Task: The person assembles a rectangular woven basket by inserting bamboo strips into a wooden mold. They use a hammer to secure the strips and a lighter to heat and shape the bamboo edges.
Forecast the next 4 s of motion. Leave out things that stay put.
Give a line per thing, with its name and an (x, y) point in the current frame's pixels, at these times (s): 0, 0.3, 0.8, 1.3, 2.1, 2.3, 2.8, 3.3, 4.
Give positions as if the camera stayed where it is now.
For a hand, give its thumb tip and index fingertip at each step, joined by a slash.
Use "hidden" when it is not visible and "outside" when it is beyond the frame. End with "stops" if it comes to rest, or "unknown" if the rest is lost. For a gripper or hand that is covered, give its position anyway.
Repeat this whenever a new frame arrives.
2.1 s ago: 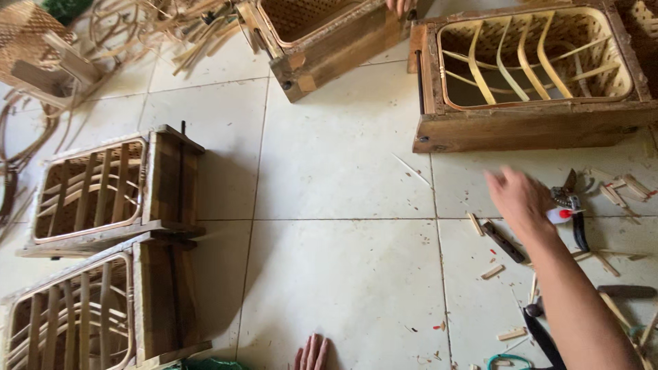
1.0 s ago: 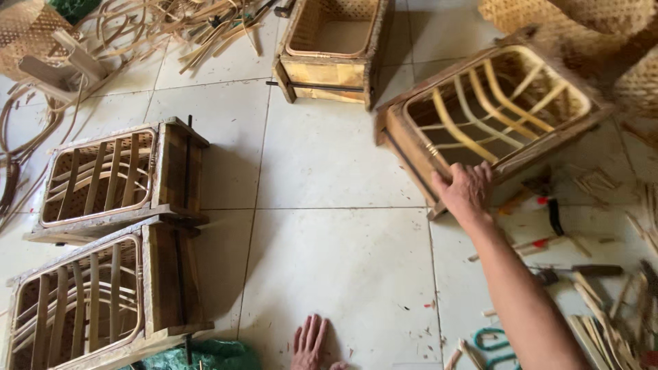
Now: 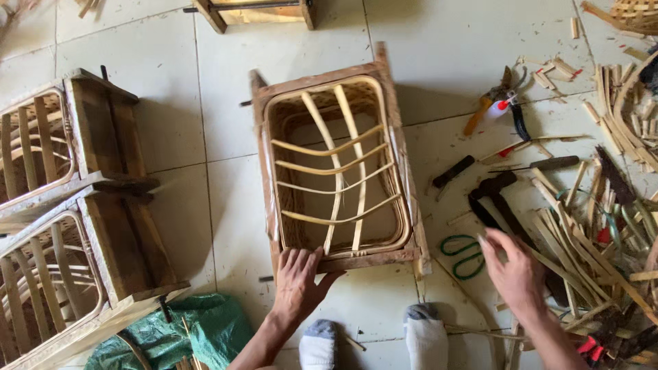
ball-peen hammer: (506, 211) (506, 211) (520, 209) (402, 268) (208, 284) (223, 237) (328, 176) (382, 191) (369, 117)
left hand: (337, 273)/(320, 246) (319, 280)/(331, 254) (316, 278)/(331, 255) (299, 256)/(277, 235) (250, 259)/(274, 239) (249, 258)/(271, 240) (336, 278)/(322, 257) (323, 284)/(315, 256) (294, 256)/(280, 233)
right hand: (480, 247)/(485, 236) (513, 259)/(526, 241) (521, 196)/(530, 198) (468, 279)/(464, 277) (313, 276)/(303, 251) (297, 235)/(290, 219) (404, 189)/(401, 186) (447, 223)/(440, 208) (417, 139)/(414, 135)

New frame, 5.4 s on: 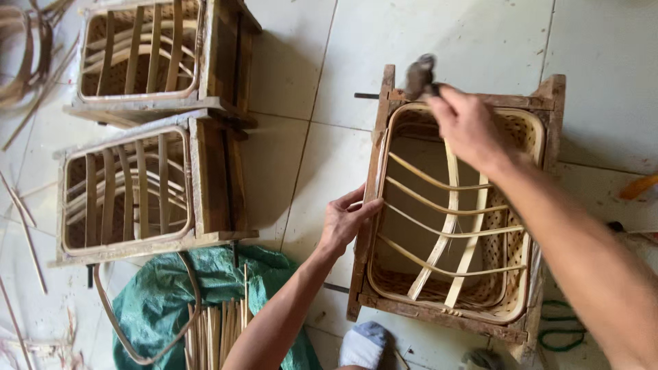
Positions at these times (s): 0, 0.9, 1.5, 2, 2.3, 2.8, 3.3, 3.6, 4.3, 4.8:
wooden mold with woven basket and bamboo strips: (454, 211) (468, 205) (464, 200) (465, 200) (464, 206) (460, 205) (457, 216) (455, 204) (454, 223) (445, 212)
ball-peen hammer: (430, 90) (394, 297) (542, 351) (559, 310) (516, 359) outside outside stops
red-handled pliers: outside outside outside outside outside outside outside outside (586, 319) (522, 219)
left hand: (378, 204)/(370, 183) (330, 288)/(333, 274) (381, 304)/(417, 292) (387, 302)/(420, 291) (386, 304)/(421, 292) (401, 307)/(413, 287) (392, 319)/(407, 294) (393, 317)/(401, 291) (361, 188)/(360, 179) (376, 151)/(367, 137)
right hand: (432, 105)/(431, 120) (410, 314)/(402, 281) outside/(554, 337) (572, 344)/(566, 325) outside/(524, 363) outside (596, 357)/(610, 348) outside outside/(599, 369) (530, 265)/(515, 229)

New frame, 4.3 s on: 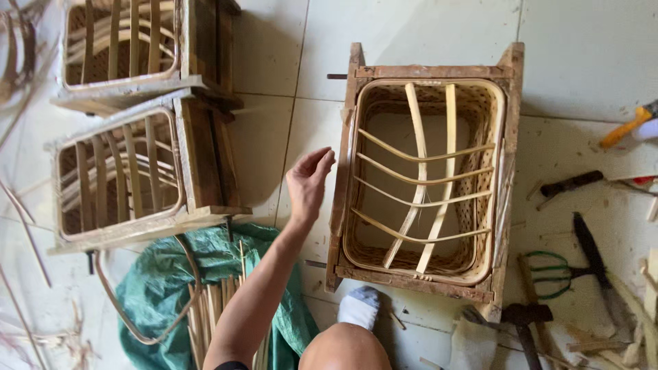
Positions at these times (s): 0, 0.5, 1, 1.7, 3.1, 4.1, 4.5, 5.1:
wooden mold with woven basket and bamboo strips: (425, 183) (418, 173) (418, 172) (420, 165) (422, 167) (418, 173) stops
red-handled pliers: (541, 262) (473, 169) (384, 97) (379, 91) (386, 150) (380, 99) (383, 93) (398, 106)
left hand: (332, 157)/(332, 148) (345, 119)/(338, 107) (350, 113)/(344, 102) (349, 110)/(343, 97) (341, 201)/(335, 179) (354, 104)/(339, 88) (353, 103)/(340, 87) (354, 107)/(337, 83)
right hand: (559, 324)/(572, 310) (492, 215)/(481, 183) (415, 130)/(406, 119) (412, 123)/(418, 128) (430, 179)/(427, 168) (391, 120)/(389, 118) (394, 122)/(397, 124) (394, 124)/(398, 126)

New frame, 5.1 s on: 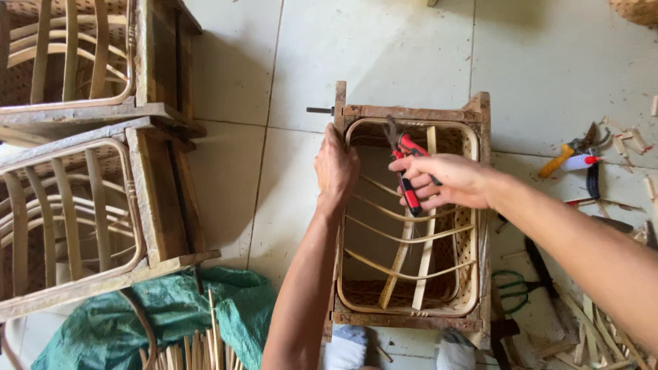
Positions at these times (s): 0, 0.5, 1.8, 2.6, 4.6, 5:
wooden mold with woven basket and bamboo strips: (409, 216) (402, 217) (414, 213) (404, 211) (334, 142) (341, 187)
ball-peen hammer: (501, 344) (501, 344) (501, 344) (516, 353) (558, 316) (538, 278)
red-handled pliers: (407, 159) (541, 157) (576, 339) (582, 348) stops
left hand: (348, 150)/(330, 125) (380, 147)/(377, 116) (353, 319)/(356, 296) (348, 282)/(310, 250) (379, 222)/(372, 191) (382, 264)/(384, 249)
right hand: (403, 176)/(398, 174) (487, 166)/(484, 183) (531, 326)/(546, 334) (494, 352)/(500, 341) (532, 306)/(516, 304) (503, 263)/(483, 264)

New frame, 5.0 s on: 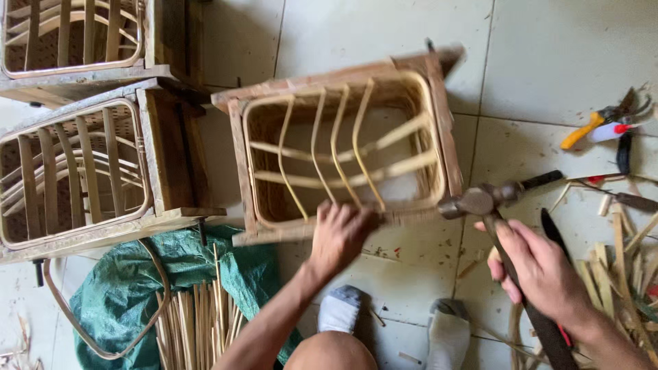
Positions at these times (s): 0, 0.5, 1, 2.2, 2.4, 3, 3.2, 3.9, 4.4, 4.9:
wooden mold with woven basket and bamboo strips: (341, 152) (364, 179) (365, 181) (367, 188) (364, 187) (358, 190) (378, 190) (368, 176) (368, 194) (348, 197)
ball-peen hammer: (493, 226) (445, 233) (458, 224) (490, 252) (515, 230) (489, 195) (501, 163) (256, 234) (516, 346) (487, 310)
left hand: (375, 229)/(375, 213) (378, 260)/(380, 238) (361, 265)/(358, 235) (301, 265)/(295, 237) (268, 237)/(248, 210) (256, 229)/(257, 220) (264, 226)/(265, 221) (212, 224)/(247, 213) (309, 275)/(300, 242) (291, 278)/(288, 246)
right hand: (500, 233)/(482, 235) (445, 225)/(440, 239) (464, 226)/(453, 237) (508, 259)/(484, 265) (522, 248)/(505, 241) (492, 210)/(490, 210) (497, 179)/(497, 178) (277, 249)/(266, 223) (503, 338)/(517, 327) (522, 303)/(525, 300)

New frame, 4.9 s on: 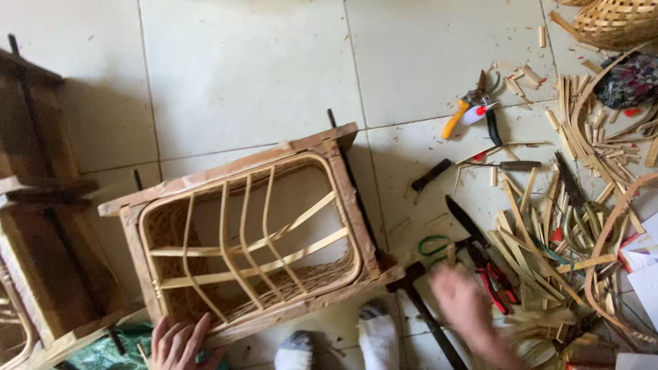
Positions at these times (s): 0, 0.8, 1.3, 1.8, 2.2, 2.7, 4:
wooden mold with woven basket and bamboo strips: (252, 242) (271, 239) (262, 243) (265, 243) stops
small white glue bottle with red cap: (474, 115) (400, 139) (195, 202) (173, 207) (165, 208) (205, 193) (271, 163)
left hand: (220, 344)/(204, 315) (202, 328)/(166, 305) (169, 305)/(108, 283) (171, 304)/(113, 285) (172, 304)/(119, 283) (172, 302)/(120, 281) (181, 296)/(132, 273)
right hand: (436, 278)/(438, 273) (387, 170)/(390, 150) (229, 210)/(215, 184) (210, 202)/(189, 185) (204, 199)/(185, 187) (243, 188)/(224, 173) (294, 162)/(285, 148)

